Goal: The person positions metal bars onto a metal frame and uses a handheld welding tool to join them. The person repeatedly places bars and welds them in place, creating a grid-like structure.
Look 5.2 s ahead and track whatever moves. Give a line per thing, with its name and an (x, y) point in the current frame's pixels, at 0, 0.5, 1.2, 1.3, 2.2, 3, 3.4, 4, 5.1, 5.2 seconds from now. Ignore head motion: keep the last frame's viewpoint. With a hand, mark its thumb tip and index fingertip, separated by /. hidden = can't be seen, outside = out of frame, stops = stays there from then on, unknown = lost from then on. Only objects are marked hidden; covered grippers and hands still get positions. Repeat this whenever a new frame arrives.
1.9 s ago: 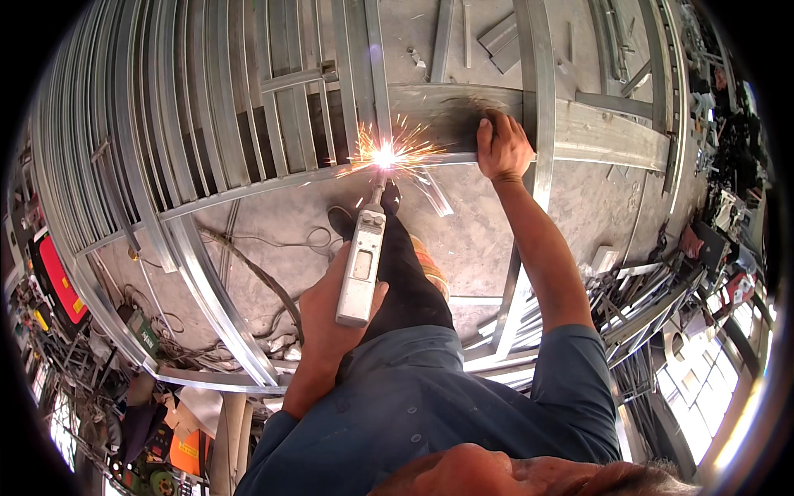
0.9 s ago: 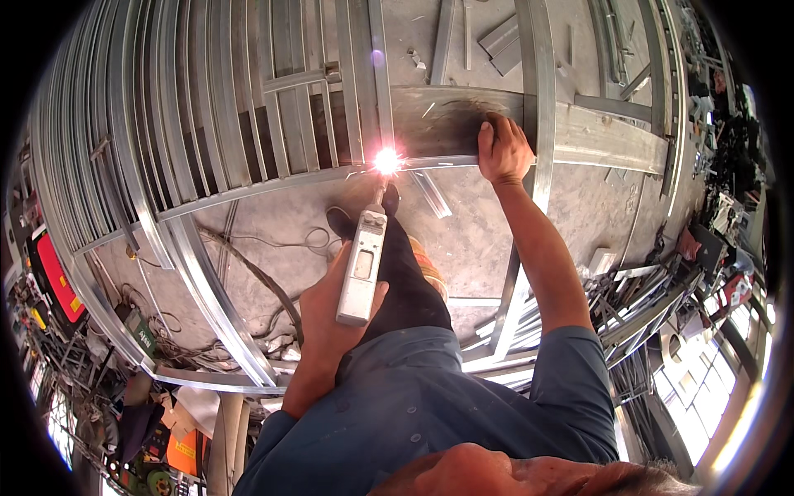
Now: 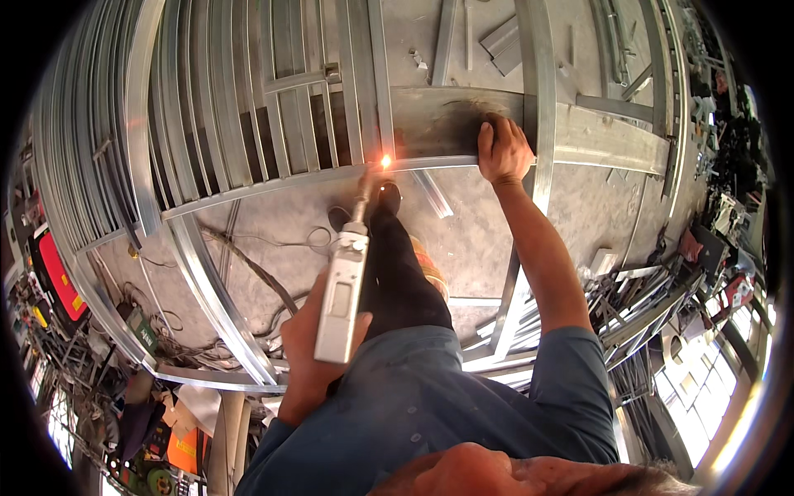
silver handheld welding gun: (342, 293) (254, 336) (152, 161) (169, 153) (182, 152) (182, 151) (182, 151) (182, 149) (178, 155) (179, 155)
short metal spacer jig: (301, 79) (301, 79) (301, 79) (301, 79) (280, 54) (369, 80) (367, 83) (379, 85) (365, 86) (366, 87)
long thin metal bar: (139, 62) (139, 62) (139, 62) (139, 62) (139, 62) (139, 62) (139, 62) (139, 62) outside outside
left hand: (365, 317)/(332, 265) (285, 347)/(237, 324) (171, 173)/(135, 163) (187, 168)/(152, 156) (205, 163)/(172, 153) (200, 164)/(169, 153) (199, 162)/(169, 152) (198, 162)/(168, 151) (195, 166)/(164, 158) (197, 172)/(164, 159)
right hand: (487, 126)/(489, 120) (481, 126)/(490, 128) (496, 105)/(504, 95) (451, 99)/(463, 83) (325, 64)/(339, 48) (404, 96)/(414, 83) (400, 96)/(405, 75) (427, 77)/(423, 70) (408, 80)/(406, 83) (405, 87)/(406, 86)

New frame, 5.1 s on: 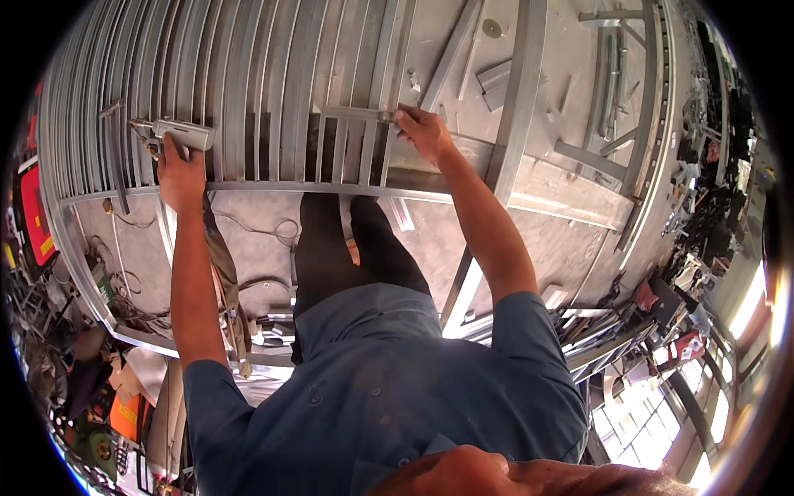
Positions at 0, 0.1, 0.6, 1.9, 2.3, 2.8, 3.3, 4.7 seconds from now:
silver handheld welding gun: (181, 134) (182, 133) (178, 133) (336, 274) (336, 273) (360, 264) (389, 180) (341, 260)
long thin metal bar: (407, 31) (410, 34) outside (405, 51) (402, 65) stops
left hand: (195, 147)/(168, 134) (195, 153)/(168, 134) (200, 151)/(164, 137) (349, 298)/(334, 259) (351, 295)/(335, 257) (376, 291)/(359, 246) (408, 204)/(387, 172) (358, 286)/(341, 243)
right hand: (397, 114)/(395, 112) (392, 118)/(394, 114) (383, 113)/(386, 106) (390, 110)/(391, 104) (473, 128)/(480, 120) (512, 167)/(518, 165) (507, 167)/(513, 167) (505, 166)/(513, 168)

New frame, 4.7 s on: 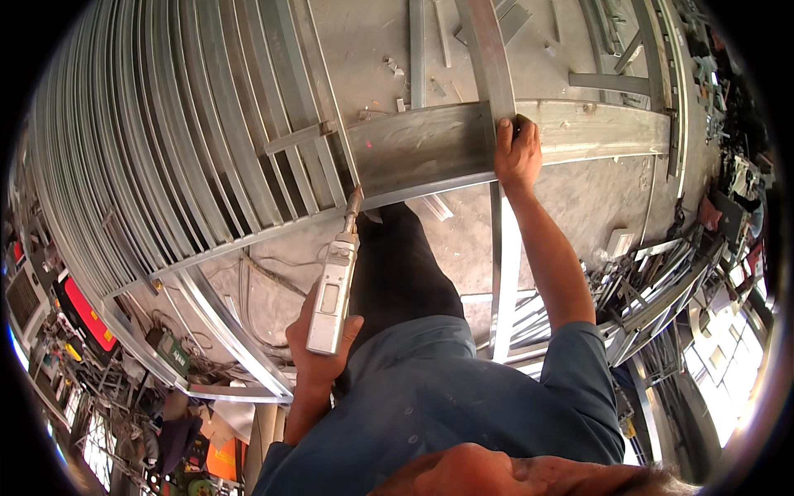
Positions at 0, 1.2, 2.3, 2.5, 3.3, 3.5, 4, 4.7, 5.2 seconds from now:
silver handheld welding gun: (333, 295) (333, 303) (332, 304) (333, 305) (295, 332) (258, 326) (164, 227) (196, 201) (190, 202)
left hand: (359, 318)/(328, 277) (362, 323)/(333, 288) (362, 321)/(332, 287) (362, 322)/(332, 287) (331, 345)/(292, 314) (293, 333)/(254, 315) (192, 220)/(157, 225) (226, 206)/(193, 201) (233, 218)/(207, 212)

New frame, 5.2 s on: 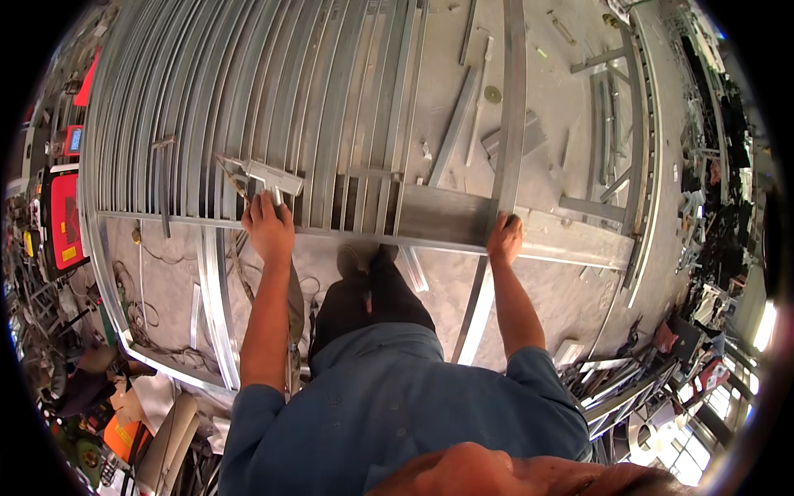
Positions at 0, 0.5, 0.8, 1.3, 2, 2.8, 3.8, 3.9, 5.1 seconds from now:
short metal spacer jig: (373, 174) (373, 174) (373, 174) (373, 174) (357, 169) (381, 206) hidden hidden hidden
bunch of long galvanized bars: hidden hidden hidden hidden hidden hidden (90, 198) (91, 192) (148, 235)
left hand: (282, 210)/(265, 194) (282, 207)/(267, 193) (283, 207)/(267, 193) (283, 206)/(268, 193) (285, 204)/(268, 191) (288, 202)/(266, 187) (116, 285)/(95, 283) (116, 283)/(100, 280) (301, 426)/(282, 428)
right hand: (502, 215)/(508, 221) (504, 214)/(511, 220) (507, 214)/(513, 220) (428, 200)/(439, 175) (381, 175)/(379, 164) (398, 222)/(402, 202) (250, 283)/(237, 269) (245, 277)/(234, 262) (164, 258)/(165, 286)

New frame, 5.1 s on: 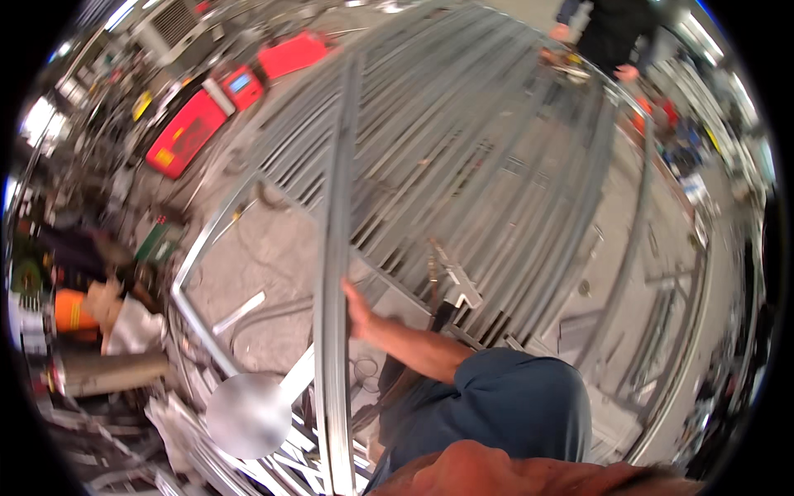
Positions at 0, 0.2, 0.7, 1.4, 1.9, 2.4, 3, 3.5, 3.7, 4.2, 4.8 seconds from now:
bunch of long galvanized bars: (333, 248) (374, 224) (532, 232) (575, 213) (588, 220) (598, 245) (595, 259) (581, 274) (579, 281) (565, 289) (568, 297)
left hand: (354, 470)/(330, 465) (347, 449)/(322, 439) (376, 421)/(351, 402) (458, 380)/(439, 351) (521, 328)/(510, 299) (562, 331)/(552, 305) (480, 336)/(476, 311) (445, 357)/(440, 335) (457, 361)/(455, 339) (550, 323)/(545, 309) (546, 316)/(542, 306)
right hand: (337, 277)/(314, 296) (365, 302)/(337, 318) (521, 281)/(478, 278) (588, 207)/(559, 198) (566, 263)/(543, 263) (536, 358)/(528, 349) (547, 361)/(544, 361) (540, 354)/(537, 354) (543, 352)/(538, 355) (553, 330)/(556, 331) (548, 353)/(554, 350)

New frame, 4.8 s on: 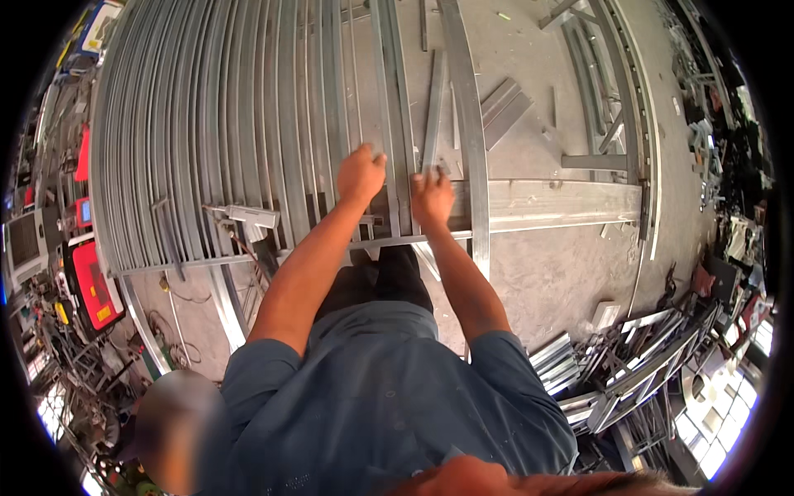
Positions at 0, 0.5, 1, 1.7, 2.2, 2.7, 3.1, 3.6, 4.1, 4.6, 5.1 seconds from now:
silver handheld welding gun: (249, 216) (249, 216) (249, 216) (249, 216) (249, 216) (249, 216) (249, 216) (240, 209) (244, 199) (243, 212) (339, 323)
short metal spacer jig: (370, 219) (370, 219) (370, 219) (352, 201) (350, 192) (351, 183) (351, 184) (343, 189) stops
bunch of long galvanized bars: (393, 87) (377, 37) (388, 69) (387, 80) (382, 76) (378, 73) (376, 74) (370, 90) (354, 59) (349, 50) (357, 73)
left hand: (365, 138)/(354, 130) (285, 239)/(278, 232) (327, 215)/(316, 190) (346, 210)/(349, 200) (342, 203)/(348, 193) (344, 199)/(346, 186) (344, 200)/(346, 184) (251, 224)/(224, 218) (263, 221)/(235, 207) (261, 238)/(234, 220) (343, 357)/(325, 319)
right hand: (418, 166)/(429, 156) (450, 154)/(450, 153) (409, 125)/(407, 124) (403, 122)/(401, 125) (405, 123)/(399, 127) (394, 122)/(397, 122) (388, 125)/(396, 121) (396, 149)/(403, 145) (401, 184)/(411, 181) (398, 204)/(414, 187) (349, 396)/(333, 386)

